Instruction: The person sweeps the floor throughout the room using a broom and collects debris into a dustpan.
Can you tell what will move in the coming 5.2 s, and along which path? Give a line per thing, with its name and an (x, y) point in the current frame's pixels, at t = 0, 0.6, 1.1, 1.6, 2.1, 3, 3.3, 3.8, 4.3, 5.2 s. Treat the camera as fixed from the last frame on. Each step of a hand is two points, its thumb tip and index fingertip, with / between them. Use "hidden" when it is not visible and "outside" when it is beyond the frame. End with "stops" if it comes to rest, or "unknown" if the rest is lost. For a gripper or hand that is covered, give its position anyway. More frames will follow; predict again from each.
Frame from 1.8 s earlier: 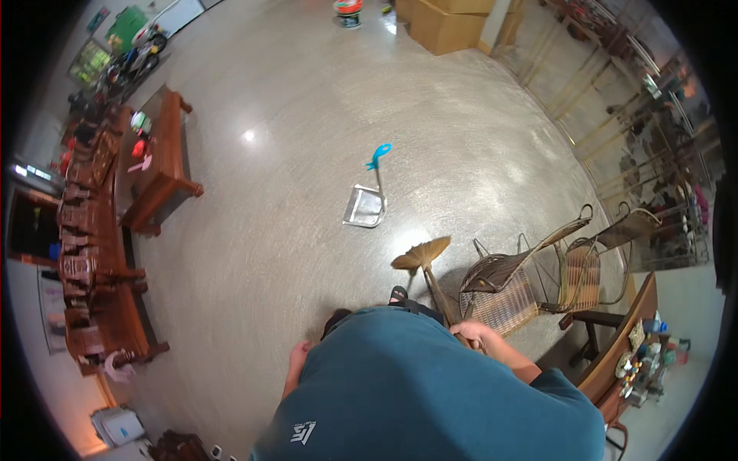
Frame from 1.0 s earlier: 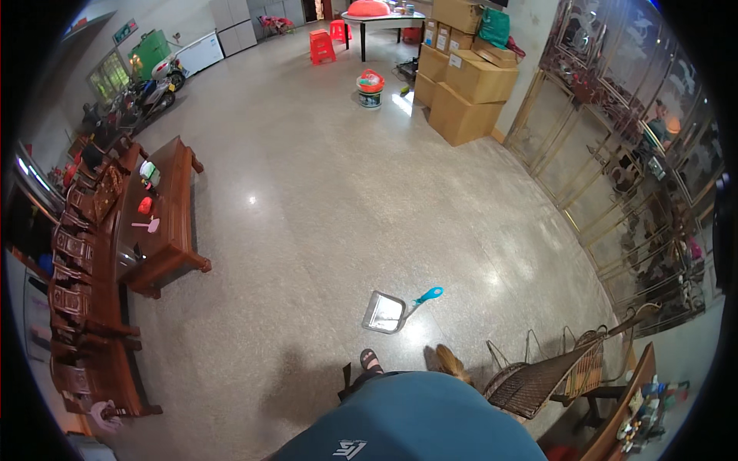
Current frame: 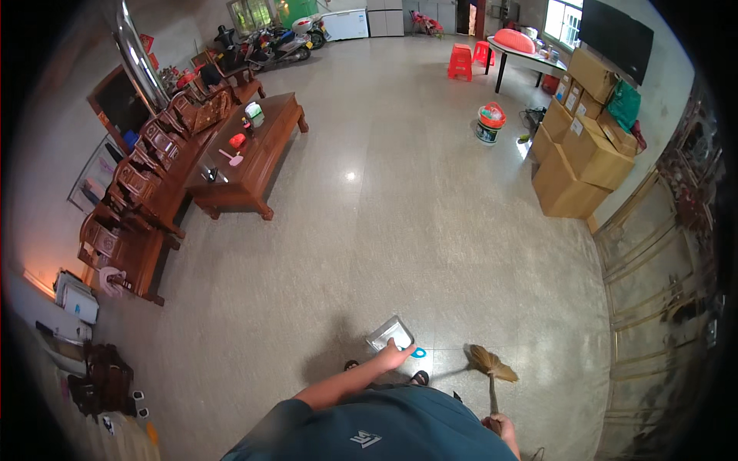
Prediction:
straw broom with wooden handle: (492, 375) (490, 377) (482, 373) (455, 360) (306, 322) (335, 260) (290, 279) (212, 322) (183, 397) (162, 363)
metal dustpan with blue-grip long handle: (391, 334) (394, 344) (392, 350) (355, 339) (276, 354) (254, 391) (254, 393) (265, 412) (261, 437) (199, 438)
left hand: (416, 348)/(392, 343) (429, 352)/(427, 357) (374, 383)/(373, 383) (301, 404)/(297, 409) (248, 417)/(247, 420) (250, 417)/(250, 419) (255, 417)/(256, 419) (250, 426)/(251, 426) (236, 444)/(237, 445) (176, 453)/(176, 453)
right hand: (494, 418)/(487, 421) (496, 430)/(494, 432) (502, 408)/(499, 410) (471, 401)/(475, 403) (340, 348)/(344, 352) (359, 271)/(363, 273) (325, 281)/(327, 280) (238, 307)/(243, 302) (196, 369)/(199, 369) (161, 339)/(165, 338)

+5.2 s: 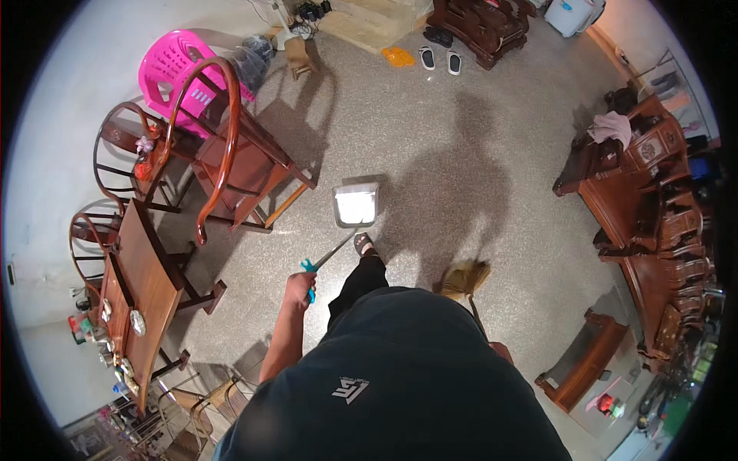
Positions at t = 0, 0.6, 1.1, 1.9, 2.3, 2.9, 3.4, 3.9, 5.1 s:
straw broom with wooden handle: (469, 293) (436, 167) (354, 50) (365, 42) (333, 9) (323, 1) (358, 34) (351, 16) (408, 27)
metal dustpan with blue-grip long handle: (356, 207) (329, 117) (300, 73) (294, 31) (294, 28) (305, 23) (314, 18) (319, 11) outside
left hand: (314, 275)/(313, 279) (290, 184)/(289, 189) (280, 127)/(279, 129) (263, 61)/(263, 62) (259, 53)/(261, 56) (254, 36)/(257, 40) (256, 30)/(258, 34) (262, 22)/(261, 24) outside
right hand: (489, 349)/(486, 351) (453, 219)/(452, 222) (379, 70)/(380, 73) (381, 55)/(381, 57) (346, 21)/(348, 24) (331, 11)/(332, 12) (360, 47)/(355, 48) (332, 38)/(330, 38) (372, 39)/(375, 44)

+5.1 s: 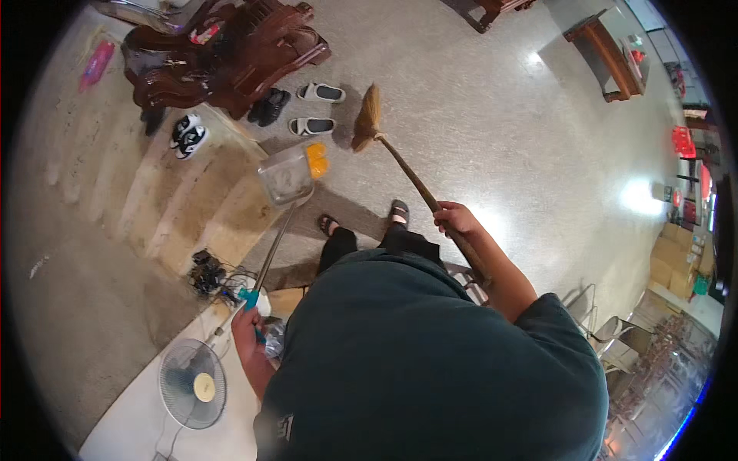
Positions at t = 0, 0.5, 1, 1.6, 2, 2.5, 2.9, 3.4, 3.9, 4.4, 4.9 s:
straw broom with wooden handle: (392, 151) (410, 166) (417, 156) (410, 151) (321, 154) (373, 159) (395, 139) (376, 115) (458, 96) (369, 19) (437, 87)
metal dustpan with blue-grip long handle: (287, 177) (258, 124) (257, 94) (268, 86) (259, 93) (262, 114) (282, 119) (318, 50) (334, 27) (331, 36) (346, 32)
left hand: (254, 307)/(252, 312) (212, 249)/(212, 252) (212, 218)/(211, 221) (221, 202)/(220, 204) (212, 211)/(214, 209) (208, 223)/(211, 221) (210, 210)/(211, 210) (217, 140)/(220, 139) (230, 87)/(232, 87) (236, 69)/(233, 73) (251, 51)/(249, 55)
right hand: (437, 215)/(434, 210) (436, 212)/(435, 218) (438, 202)/(439, 205) (435, 201)/(437, 205) (379, 207)/(379, 206) (392, 200)/(396, 205) (400, 199)/(403, 200) (399, 166)/(402, 168) (458, 144)/(460, 150) (381, 59)/(379, 62) (432, 131)/(433, 132)

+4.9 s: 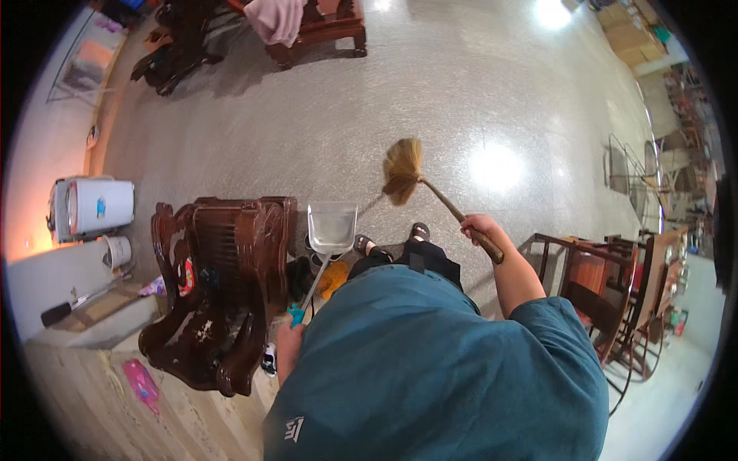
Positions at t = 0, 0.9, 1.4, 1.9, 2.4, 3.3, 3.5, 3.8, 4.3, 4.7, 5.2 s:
straw broom with wooden handle: (427, 184) (462, 171) (482, 164) (479, 97) (315, 129) (283, 91) (235, 108) (241, 108) (325, 48) (267, 41) (287, 44)
metal dustpan with blue-grip long handle: (332, 229) (353, 172) (363, 141) (352, 106) (261, 58) (168, 115) (165, 109) (172, 97) (211, 95) (216, 93) (215, 87)
left hand: (302, 326)/(299, 326) (306, 258)/(303, 260) (316, 235)/(314, 241) (307, 210)/(308, 210) (228, 161)/(231, 159) (177, 201)/(180, 199) (168, 184)/(172, 184) (167, 161)/(169, 161) (183, 148)/(179, 149) (179, 142)/(175, 144) (171, 125)/(167, 127)
right hand: (461, 226)/(462, 225) (482, 326)/(485, 328) (505, 205)/(510, 207) (484, 144)/(486, 149) (398, 161)/(395, 165) (346, 102)/(344, 104) (301, 99)/(301, 102) (290, 102)/(294, 103) (351, 69)/(354, 71) (282, 68)/(285, 72) (312, 64)/(313, 67)

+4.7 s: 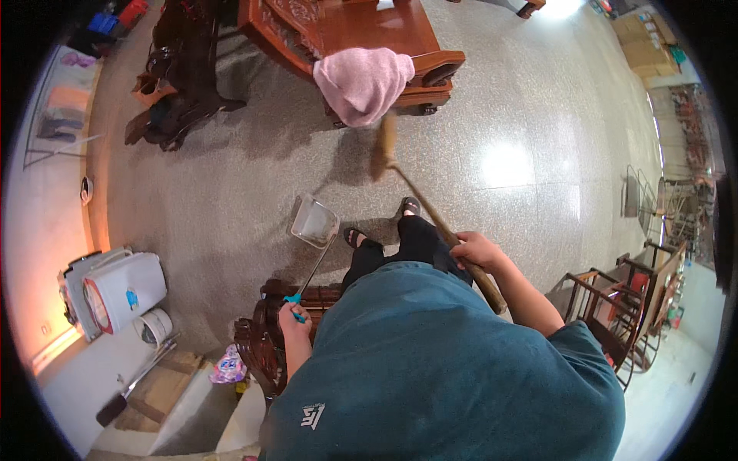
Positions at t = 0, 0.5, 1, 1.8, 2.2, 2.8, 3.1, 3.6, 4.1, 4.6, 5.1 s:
straw broom with wooden handle: (402, 176) (406, 159) (444, 128) (460, 169) (415, 175) (517, 157) (546, 151) (506, 240) (532, 214) (555, 187) (567, 184)
metal dustpan with blue-grip long handle: (316, 225) (322, 225) (341, 202) (353, 187) (330, 212) (362, 192) (426, 163) (470, 147) (484, 140) (514, 134) (549, 115)
left hand: (294, 302)/(292, 309) (290, 301)/(288, 307) (303, 287)/(300, 294) (289, 259)/(287, 265) (280, 264)/(278, 268) (327, 261)/(318, 260) (369, 229)/(360, 227) (405, 174)/(399, 179) (426, 164)/(420, 164) (462, 152)/(455, 147) (508, 113)/(506, 115)
right hand: (453, 252)/(451, 250) (448, 203)/(448, 207) (478, 193)/(479, 198) (477, 225)/(477, 230) (444, 232)/(445, 236) (547, 194)/(548, 197) (555, 192)/(555, 198) (501, 332)/(500, 340) (492, 304)/(490, 312) (544, 232)/(544, 238) (540, 260)/(537, 260)

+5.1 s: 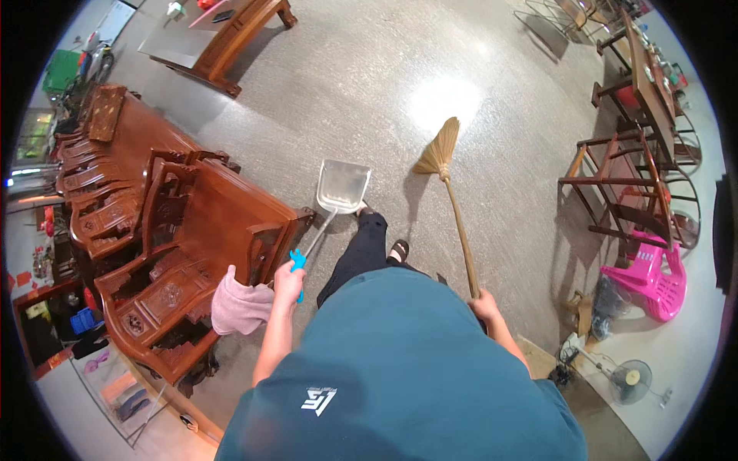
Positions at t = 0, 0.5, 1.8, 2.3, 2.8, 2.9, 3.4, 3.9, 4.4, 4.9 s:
straw broom with wooden handle: (447, 184) (446, 229) (360, 99) (358, 144) (373, 97) (355, 102) (298, 127) (353, 59) (297, 77) (264, 146)
metal dustpan with blue-grip long handle: (343, 189) (330, 143) (374, 192) (356, 208) (354, 212) (351, 209) (346, 182) (324, 152) (301, 148) (300, 148)
left hand: (301, 274)/(303, 272) (292, 216)/(294, 214) (393, 294)/(390, 295) (406, 297)/(407, 300) (389, 292)/(384, 291) (385, 286)/(382, 287) (385, 249)/(385, 254) (359, 215)/(361, 221) (338, 211)/(341, 213) (340, 191)/(342, 198)
right hand: (471, 301)/(471, 298) (474, 283)/(475, 289) (442, 115)/(442, 116) (425, 135)/(428, 135) (432, 119)/(437, 118) (427, 118)/(431, 119) (346, 112)/(352, 112) (404, 55)/(407, 54) (361, 60)/(365, 59) (300, 109)/(302, 108)

